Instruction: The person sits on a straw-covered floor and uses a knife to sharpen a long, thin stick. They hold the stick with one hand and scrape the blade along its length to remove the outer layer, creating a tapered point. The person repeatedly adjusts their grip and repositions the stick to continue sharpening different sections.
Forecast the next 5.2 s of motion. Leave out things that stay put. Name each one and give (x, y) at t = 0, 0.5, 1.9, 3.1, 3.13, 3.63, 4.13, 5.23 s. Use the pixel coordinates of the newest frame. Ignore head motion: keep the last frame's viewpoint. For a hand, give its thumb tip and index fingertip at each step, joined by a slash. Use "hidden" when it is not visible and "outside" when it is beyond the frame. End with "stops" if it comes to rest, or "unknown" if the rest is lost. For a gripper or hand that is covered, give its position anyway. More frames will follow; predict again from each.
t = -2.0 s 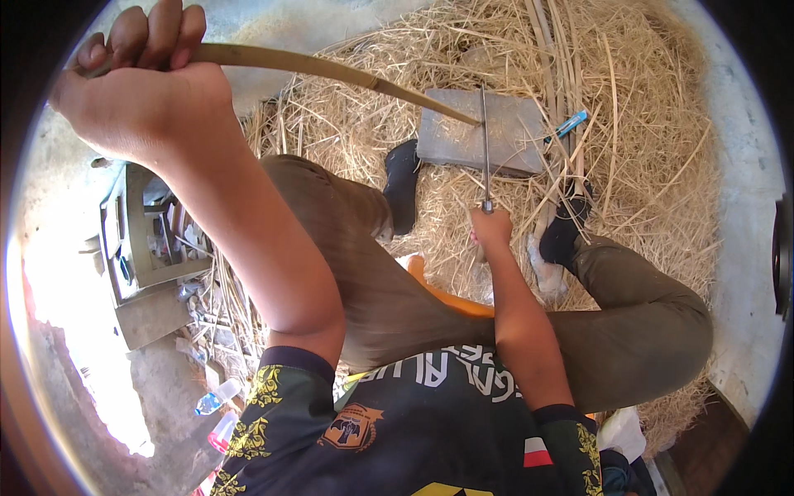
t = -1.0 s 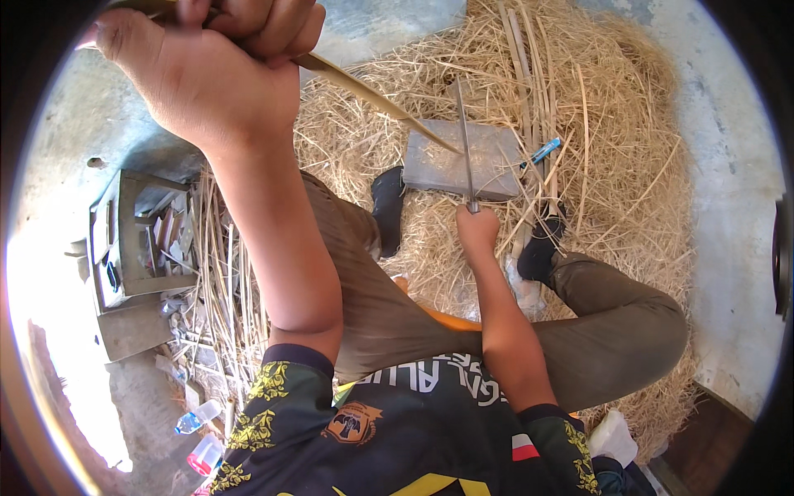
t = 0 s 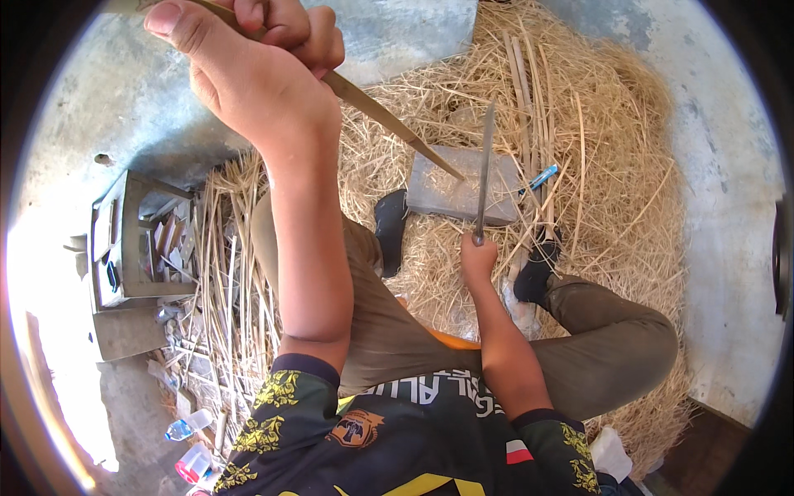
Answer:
long thin bamboo stick: (354, 95) (356, 87) (374, 75) (394, 86) (397, 86) (384, 84) (369, 78) (453, 174)
long steel knife: (484, 180) (466, 204) (468, 205) (490, 185) (475, 207) (473, 203) (473, 198) (506, 170)
left hand: (144, 22)/(261, 20) (161, 16)/(268, 22) outside/(322, 18) outside/(335, 31) outside/(337, 30) outside/(330, 29) outside/(323, 19) (413, 7)/(424, 93)
right hand: (463, 237)/(464, 250) (462, 247)/(463, 260) (462, 249)/(464, 261) (465, 238)/(465, 251) (464, 240)/(464, 254) (467, 246)/(469, 258) (461, 243)/(464, 256) (456, 260)/(465, 290)

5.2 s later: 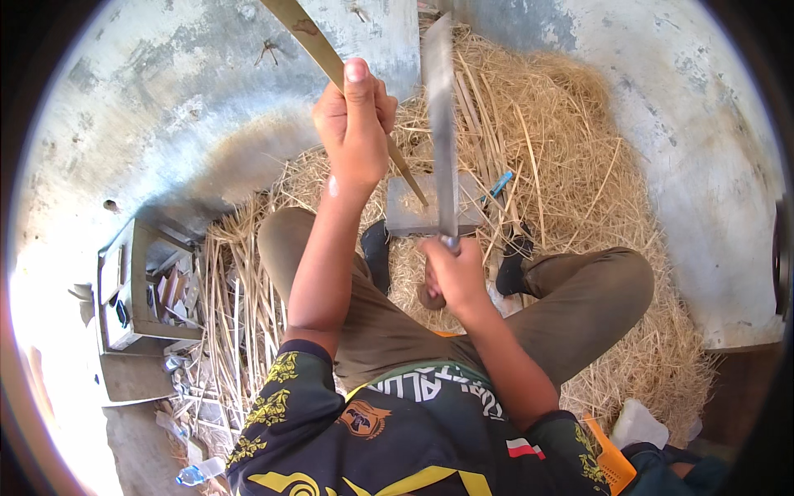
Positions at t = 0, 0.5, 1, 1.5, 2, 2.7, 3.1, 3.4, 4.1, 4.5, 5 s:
long thin bamboo stick: (388, 144) (299, 79) (341, 139) (351, 141) (346, 140) (359, 140) (366, 138) (359, 138) (370, 142) (368, 140) (363, 146)
long steel knife: (444, 161) (416, 204) (426, 181) (431, 177) (401, 195) (442, 168) (452, 170) (441, 176) (421, 195) (429, 189) (430, 191)
left hand: (351, 63)/(366, 106) (317, 78)/(341, 114) (262, 83)/(300, 112) (269, 86)/(309, 113) (259, 91)/(301, 116) (273, 93)/(313, 118) (280, 92)/(319, 119) (274, 96)/(315, 120) (288, 92)/(326, 121) (287, 92)/(323, 121) (288, 99)/(326, 125)
right hand: (423, 239)/(435, 260) (417, 262)/(430, 276) (421, 256)/(429, 276) (410, 264)/(420, 279) (410, 268)/(421, 287) (424, 254)/(432, 274) (432, 253)/(436, 271) (438, 244)/(445, 266) (425, 258)/(434, 274) (429, 258)/(438, 272) (436, 255)/(444, 272)

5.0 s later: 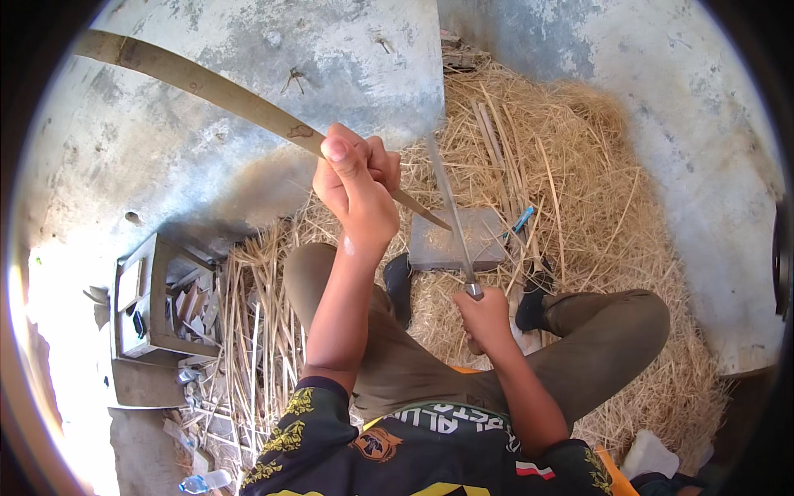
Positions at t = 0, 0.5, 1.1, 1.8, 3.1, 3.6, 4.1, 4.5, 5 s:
long thin bamboo stick: (398, 195) (400, 190) (383, 187) (400, 192) (392, 197) (398, 193) (380, 186) (378, 185) (372, 189)
long steel knife: (457, 229) (501, 201) (471, 232) (453, 232) (497, 203) (499, 212) (467, 221) (474, 232) (462, 243)
left hand: (324, 143)/(360, 168) (317, 137)/(356, 162) (304, 135)/(341, 159) (313, 141)/(353, 163) (307, 141)/(349, 165) (310, 141)/(352, 165) (292, 141)/(334, 165) (285, 138)/(329, 162) (280, 135)/(325, 165)
right hand: (459, 292)/(466, 309) (463, 288)/(468, 308) (465, 288)/(471, 306) (456, 290)/(465, 306) (478, 277)/(482, 294) (471, 281)/(471, 300) (465, 287)/(472, 303) (470, 288)/(475, 304) (457, 287)/(462, 301)

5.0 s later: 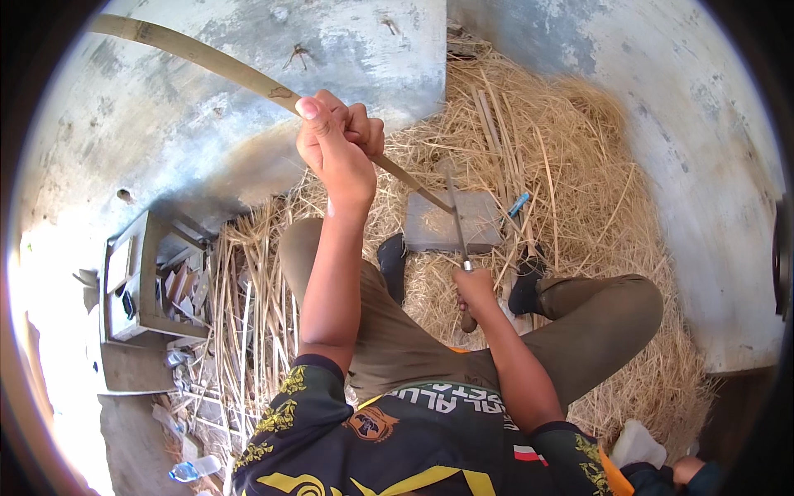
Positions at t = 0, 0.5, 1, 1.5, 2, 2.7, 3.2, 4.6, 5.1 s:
long thin bamboo stick: (382, 161) (380, 160) (373, 149) (401, 125) (387, 115) (397, 122) (386, 119) (391, 262) (491, 254)
long steel knife: (458, 226) (426, 202) (432, 216) (433, 193) (436, 206) (431, 202) (437, 210) (533, 103) (626, 116)
left hand: (294, 102)/(334, 137) (270, 105)/(319, 134) (265, 95)/(317, 123) (315, 49)/(358, 85) (306, 45)/(350, 74) (313, 51)/(355, 85) (301, 48)/(346, 84) (323, 287)/(350, 246) (427, 321)/(466, 299)
right hand: (452, 270)/(457, 283) (438, 260)/(442, 273) (434, 259)/(438, 272) (436, 250)/(440, 265) (437, 256)/(440, 269) (432, 259)/(434, 271) (437, 265)/(440, 276) (490, 165)/(498, 181) (548, 180)/(536, 189)

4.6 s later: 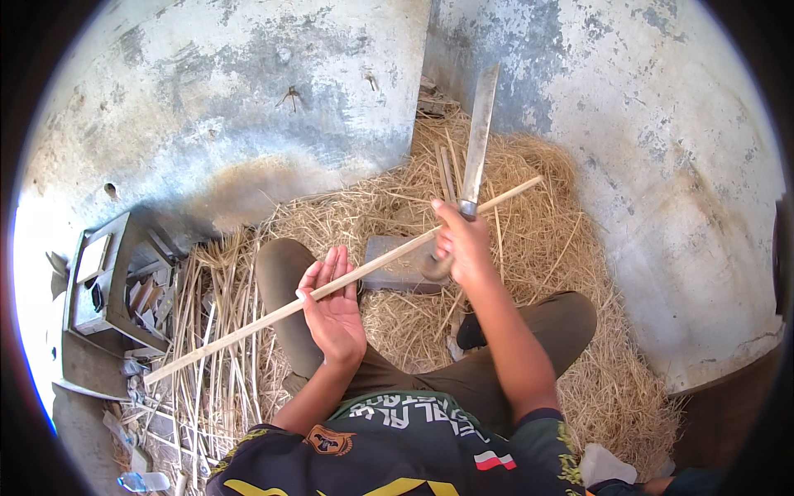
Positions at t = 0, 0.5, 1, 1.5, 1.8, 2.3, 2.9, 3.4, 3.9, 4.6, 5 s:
long thin bamboo stick: (351, 277) (434, 273) (439, 219) (435, 231) (453, 254) (467, 261) (461, 245) (435, 250) (445, 255) (459, 266) (470, 271)
long steel knife: (476, 155) (550, 161) (472, 110) (424, 196) (505, 152) (537, 151) (594, 170) (429, 235) (485, 173) (473, 215) (498, 223)
left hand: (293, 291)/(318, 260) (378, 325)/(413, 313) (452, 228)/(449, 242) (431, 230)/(426, 257) (443, 256)/(436, 282) (453, 268)/(443, 296) (446, 260)/(436, 294) (433, 257)/(429, 278) (440, 263)/(435, 287) (449, 276)/(438, 302) (453, 283)/(441, 309)
right hand: (437, 205)/(444, 218) (482, 214)/(474, 223) (482, 181)/(497, 200) (494, 205)/(500, 204) (535, 191)/(544, 197) (557, 205)/(562, 210) (585, 218)/(586, 230) (502, 237)/(507, 236) (525, 225)/(530, 224) (533, 225)/(540, 225) (559, 226)/(563, 226)

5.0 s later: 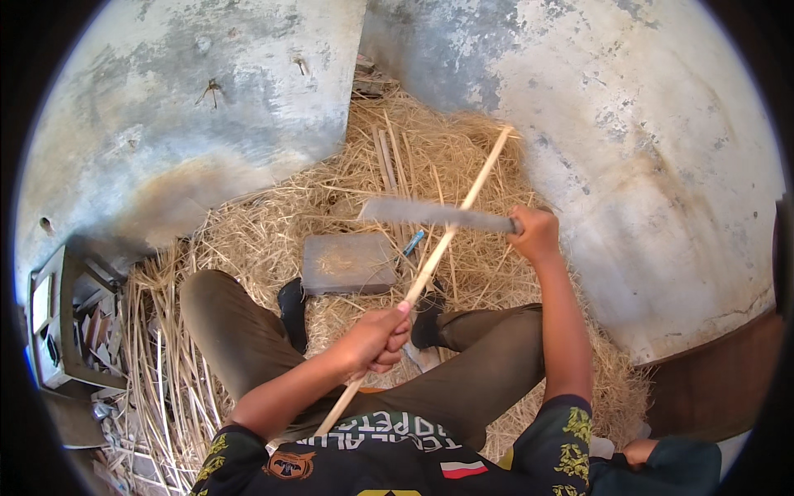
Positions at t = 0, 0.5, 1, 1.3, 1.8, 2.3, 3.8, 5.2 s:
long thin bamboo stick: (421, 283) (411, 268) (391, 259) (397, 261) (428, 283) (396, 262) (438, 284) (378, 254)
long steel knife: (447, 216) (526, 165) (429, 172) (448, 175) (542, 175) (530, 151) (535, 122) (405, 183)
left hand: (402, 298)/(392, 329) (397, 280)/(389, 314) (378, 266)/(374, 302) (384, 275)/(378, 311) (409, 302)/(398, 339) (390, 275)/(384, 305) (412, 303)/(400, 338) (373, 269)/(371, 296)
right hand: (515, 215)/(520, 215) (532, 213)/(535, 222) (483, 212)/(489, 212) (496, 205)/(503, 208) (535, 208)/(538, 215) (528, 209)/(531, 216) (537, 184)/(543, 189) (469, 209)/(478, 209)

